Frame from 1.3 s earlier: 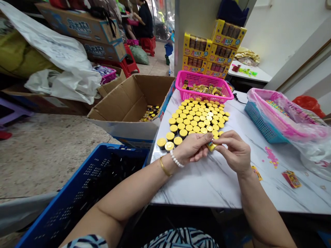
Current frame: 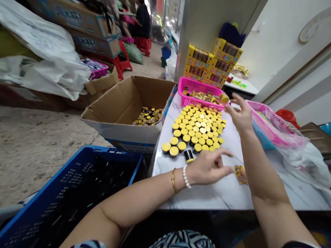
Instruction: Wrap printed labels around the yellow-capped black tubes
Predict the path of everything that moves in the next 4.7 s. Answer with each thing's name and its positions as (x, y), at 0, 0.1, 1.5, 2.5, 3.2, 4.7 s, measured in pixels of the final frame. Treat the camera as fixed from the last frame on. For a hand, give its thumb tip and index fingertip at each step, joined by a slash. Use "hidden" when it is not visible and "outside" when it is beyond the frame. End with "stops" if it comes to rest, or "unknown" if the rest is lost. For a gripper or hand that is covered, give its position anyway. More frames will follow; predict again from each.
yellow-capped tube with printed label: (224, 99) (220, 92) hidden hidden hidden hidden
yellow-capped black tube: (189, 156) (189, 156) (189, 156) (189, 156) (206, 174) (221, 168)
yellow printed label: hidden hidden (207, 194) (187, 190) (183, 179) (195, 171)
left hand: (235, 170)/(231, 158) (243, 201)/(241, 186) (208, 191)/(205, 192) (189, 194)/(187, 194) (182, 178)/(181, 177) (195, 170)/(190, 170)
right hand: (227, 110)/(230, 101) (227, 105)/(232, 94) (210, 186)/(208, 193) (193, 194)/(190, 197) (203, 180)/(205, 170) (221, 175)/(223, 161)

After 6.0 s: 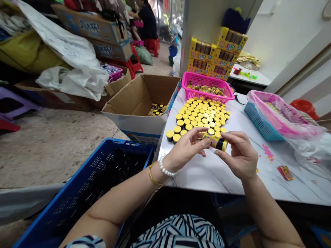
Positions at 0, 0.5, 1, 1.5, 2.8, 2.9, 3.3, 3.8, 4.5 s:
yellow-capped black tube: (219, 143) (216, 132) (213, 133) (216, 133) (215, 135) (216, 135) (215, 138) (216, 136) (214, 135)
yellow printed label: (210, 140) (213, 131) (210, 133) (212, 132) (212, 134) (213, 134) (213, 138) (215, 136) (213, 134)
left hand: (211, 141)/(211, 131) (217, 130)/(215, 130) (217, 134)/(215, 128) (218, 136)/(215, 131) (218, 136)/(216, 134) (218, 135)/(215, 138) (215, 126)/(213, 140) (216, 127)/(214, 139) (214, 125)/(211, 142)
right hand: (217, 150)/(224, 133) (217, 139)/(220, 127) (215, 137)/(217, 132) (216, 139)/(219, 135) (220, 135)/(218, 136) (219, 137)/(218, 130) (218, 142)/(218, 135) (217, 142)/(221, 137) (216, 141)/(219, 138)

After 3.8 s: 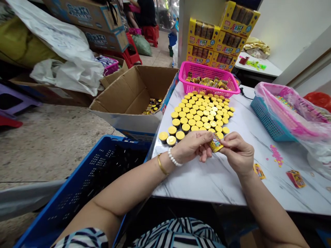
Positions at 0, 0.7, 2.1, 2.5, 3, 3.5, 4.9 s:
yellow printed label: hidden hidden (250, 171) (212, 182) (208, 184) (200, 178) (166, 167)
yellow-capped black tube: hidden hidden (198, 139) (198, 139) (198, 139) (198, 139) (201, 156)
left hand: (216, 133)/(214, 145) (214, 129)/(210, 149) (231, 167)/(223, 165) (211, 177)/(207, 181) (200, 188)/(201, 184) (185, 186)/(178, 174) (163, 166)/(167, 165)
right hand: (217, 149)/(222, 144) (216, 148)/(220, 145) (248, 173)/(247, 170) (213, 180)/(214, 167) (213, 181)/(208, 186) (203, 181)/(201, 188) (189, 164)/(192, 151)

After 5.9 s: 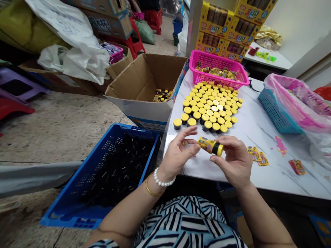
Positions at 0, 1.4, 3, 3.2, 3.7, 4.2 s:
yellow printed label: (206, 145) (205, 150) (222, 114) (225, 115) (224, 117) (224, 120)
yellow-capped black tube: (215, 148) (207, 150) (218, 120) (220, 120) (223, 122) (225, 125)
left hand: (201, 146)/(198, 131) (212, 155)/(212, 148) (234, 116)/(229, 115) (234, 115)/(231, 109) unknown
right hand: (210, 156)/(219, 143) (210, 158)/(212, 151) (229, 124)/(229, 122) (228, 122)/(231, 119) unknown

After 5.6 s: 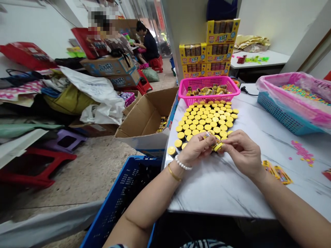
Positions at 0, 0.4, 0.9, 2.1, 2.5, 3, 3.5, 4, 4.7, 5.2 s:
yellow printed label: (215, 142) (214, 146) (214, 140) (211, 140) (214, 143) (212, 145) (209, 147) (217, 143) stops
yellow-capped black tube: (217, 145) (215, 150) (216, 142) (214, 141) (218, 143) (214, 146) (211, 149) (217, 146) (217, 147) (217, 142)
left hand: (216, 135)/(214, 143) (217, 138)/(213, 146) (215, 134)/(210, 144) (218, 141)/(216, 139) (220, 151)/(222, 144) unknown
right hand: (223, 147)/(223, 143) (220, 153)/(218, 148) (217, 150)/(220, 138) (221, 148)/(222, 137) unknown

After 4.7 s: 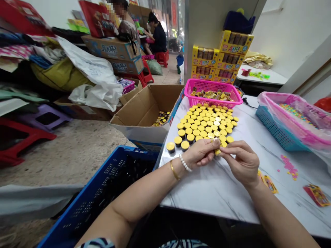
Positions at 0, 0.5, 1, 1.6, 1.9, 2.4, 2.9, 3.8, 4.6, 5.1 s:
yellow-capped black tube: (171, 147) (171, 147) (170, 147) (192, 167) (191, 168) (191, 168) (191, 168) (191, 168) (190, 164) (203, 155)
yellow printed label: hidden hidden hidden (231, 185) (195, 196) (194, 194) (195, 194) (177, 195) (169, 170) (193, 156)
left hand: (220, 139)/(214, 153) (214, 133)/(219, 155) (179, 151)/(173, 137) (197, 177)/(191, 160) (195, 200)/(195, 200) (176, 205)/(181, 206) (178, 196)/(179, 198) (173, 199)/(173, 196) (167, 169)/(169, 168) (192, 155)/(188, 156)
right hand: (220, 153)/(220, 149) (222, 144)/(221, 137) unknown

